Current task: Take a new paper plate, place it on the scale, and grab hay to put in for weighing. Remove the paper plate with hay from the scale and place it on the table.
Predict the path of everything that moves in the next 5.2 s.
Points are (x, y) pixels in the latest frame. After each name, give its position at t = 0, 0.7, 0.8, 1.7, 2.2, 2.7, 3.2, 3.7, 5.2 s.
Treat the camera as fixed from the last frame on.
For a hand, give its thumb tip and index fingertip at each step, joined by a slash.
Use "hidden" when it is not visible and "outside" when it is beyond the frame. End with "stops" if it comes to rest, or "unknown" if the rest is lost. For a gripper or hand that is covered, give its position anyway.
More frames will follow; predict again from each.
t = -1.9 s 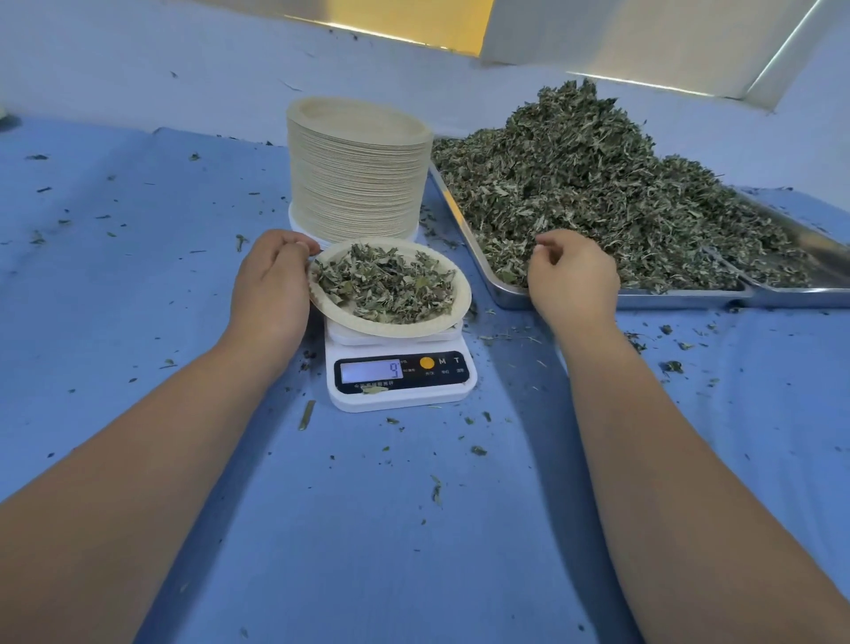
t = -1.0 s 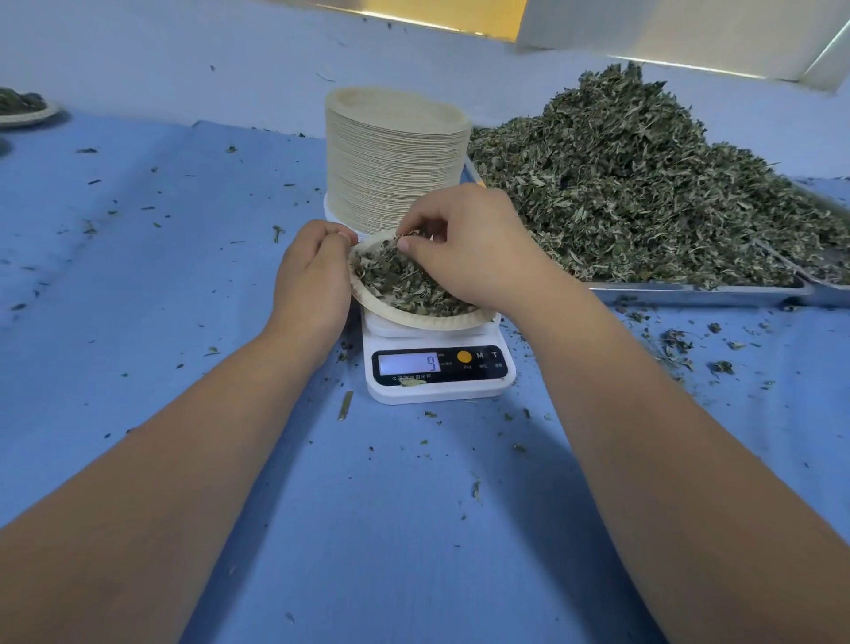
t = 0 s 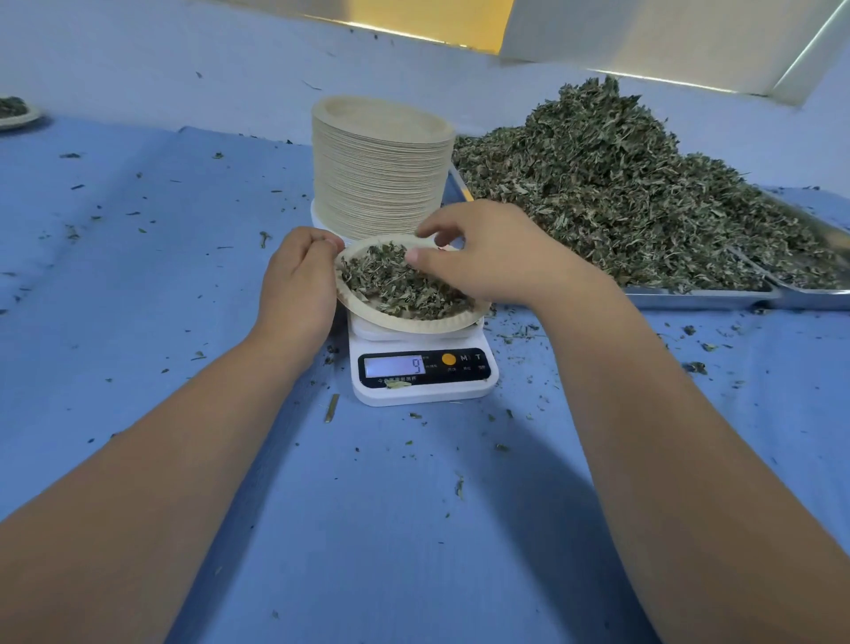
paper plate with hay: (410, 284) (410, 284) (410, 284) (410, 284) (410, 284) (410, 284) (410, 284) (399, 280) outside
left hand: (328, 246)/(346, 251) (330, 245)/(349, 248) (330, 244)/(350, 249) (326, 247)/(348, 247) (343, 249)/(373, 235) (341, 249)/(374, 234) (339, 244)/(360, 233) (333, 240)/(339, 221) outside
right hand: (406, 247)/(414, 231) (423, 221)/(418, 222) (423, 218)/(419, 218) (529, 239)/(513, 237) (420, 284)/(420, 277) (454, 232)/(447, 226) (521, 254)/(499, 251) (446, 278)/(461, 276) outside

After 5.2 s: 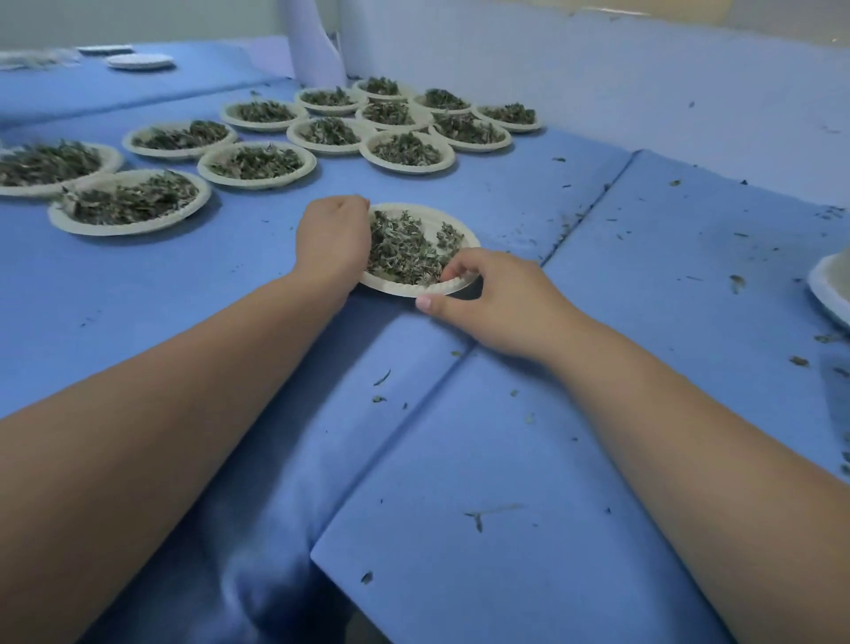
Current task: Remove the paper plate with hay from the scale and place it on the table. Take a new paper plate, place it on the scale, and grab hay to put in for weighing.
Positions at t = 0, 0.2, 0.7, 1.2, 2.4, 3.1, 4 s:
paper plate with hay: (409, 248) (390, 236) (358, 200) (361, 192) (361, 192) hidden hidden
left hand: (353, 212)/(368, 202) (324, 205)/(340, 213) (304, 207)/(305, 174) (359, 202)/(355, 173) outside outside outside
right hand: (419, 291)/(448, 282) (388, 274)/(415, 267) (347, 223)/(374, 217) (368, 236)/(382, 202) outside outside outside

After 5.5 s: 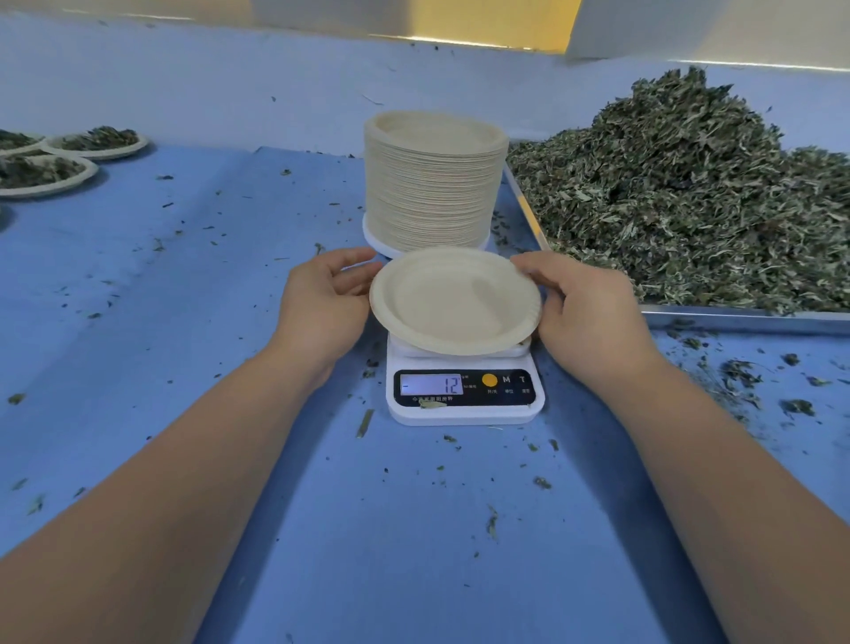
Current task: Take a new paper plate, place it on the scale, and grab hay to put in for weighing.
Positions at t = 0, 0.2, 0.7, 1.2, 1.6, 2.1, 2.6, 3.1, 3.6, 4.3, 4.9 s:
handful of hay: hidden hidden hidden hidden hidden hidden hidden hidden hidden (478, 233) (453, 298)
left hand: (372, 298)/(369, 255) (351, 284)/(364, 262) (348, 239)/(384, 254) (344, 245)/(381, 265) (343, 246)/(382, 266) (495, 370)/(524, 378) (504, 395)/(525, 402) (512, 377)/(535, 383) (345, 279)/(382, 250) (334, 279)/(354, 255) (341, 278)/(361, 257)
right hand: (559, 292)/(516, 256) (577, 287)/(550, 242) (557, 276)/(590, 258) (532, 244)/(565, 258) (544, 255)/(571, 286) (557, 254)/(576, 288) (553, 255)/(576, 283) (544, 257)/(571, 276) (547, 254)/(578, 295) (467, 182)/(490, 234) (480, 264)/(449, 261)

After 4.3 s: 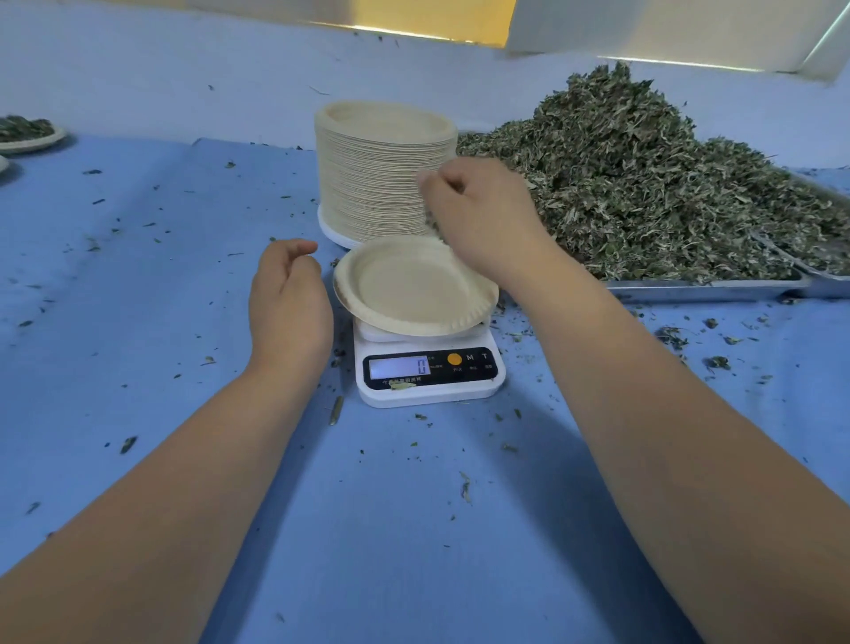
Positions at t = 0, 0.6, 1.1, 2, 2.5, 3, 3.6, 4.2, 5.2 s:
handful of hay: (437, 220) (417, 284) (424, 285) (424, 285) (424, 285) (424, 285) hidden hidden hidden
left hand: (296, 271)/(315, 247) (304, 270)/(323, 248) (311, 270)/(335, 254) (307, 264)/(334, 253) (305, 263)/(334, 253) (308, 261)/(335, 251) (345, 259)/(379, 242) (358, 258)/(394, 251) (321, 272)/(344, 255)
right hand: (424, 172)/(448, 221) (440, 250)/(411, 249) (499, 219)/(502, 224) (499, 239)/(528, 261) (499, 191)/(527, 236) (344, 193)/(381, 236) (411, 211)/(430, 248) (514, 259)/(489, 271) (524, 251)/(560, 294)

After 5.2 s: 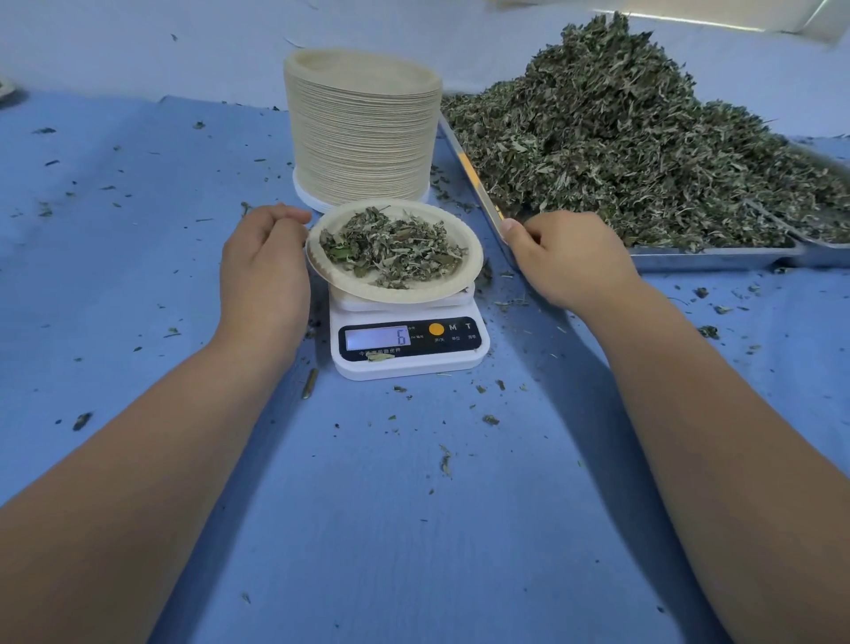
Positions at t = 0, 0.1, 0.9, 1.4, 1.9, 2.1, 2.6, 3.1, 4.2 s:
paper plate with hay: (394, 251) (394, 251) (394, 251) (394, 251) (394, 251) (394, 251) (394, 251) (394, 251) (356, 248)
left hand: (289, 236)/(315, 218) (288, 235)/(315, 219) (291, 233)/(316, 218) (295, 233)/(319, 219) (299, 237)/(324, 222) (300, 236)/(325, 221) (294, 235)/(318, 219) (291, 234)/(315, 220) (275, 215)/(292, 216)
right hand: (510, 216)/(547, 261) (509, 215)/(545, 257) (526, 228)/(520, 222) (524, 196)/(505, 188) (513, 209)/(520, 198) (516, 218)/(533, 218) (506, 220)/(521, 219) (424, 175)/(435, 167) (419, 196)/(429, 218)

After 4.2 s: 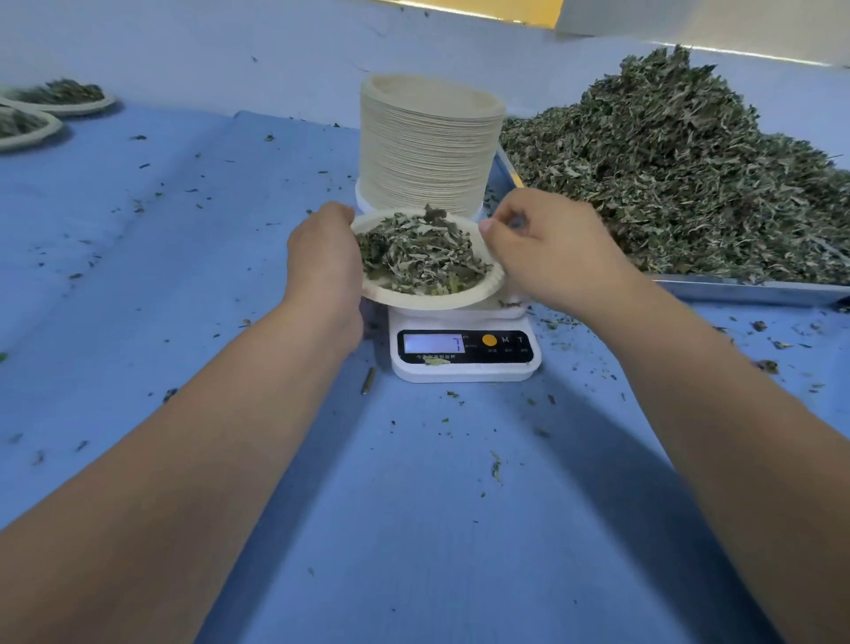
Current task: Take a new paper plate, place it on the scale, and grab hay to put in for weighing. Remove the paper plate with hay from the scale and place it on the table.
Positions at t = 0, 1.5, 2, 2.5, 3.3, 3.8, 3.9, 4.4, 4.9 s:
paper plate with hay: (424, 258) outside outside hidden hidden hidden hidden hidden hidden
empty paper plate: hidden hidden hidden hidden hidden hidden hidden (468, 87) (508, 184)
left hand: (351, 222)/(365, 225) outside outside (315, 133)/(308, 95) (416, 124)/(437, 127) (424, 112)/(449, 103) (427, 109)/(477, 85) (407, 97)/(420, 92) (410, 196)/(434, 178)
right hand: (486, 213)/(492, 234) outside outside (479, 230)/(475, 202) (576, 241)/(574, 275) (576, 243)/(573, 276) (576, 242)/(573, 276) (574, 245)/(577, 284) (547, 235)/(582, 168)

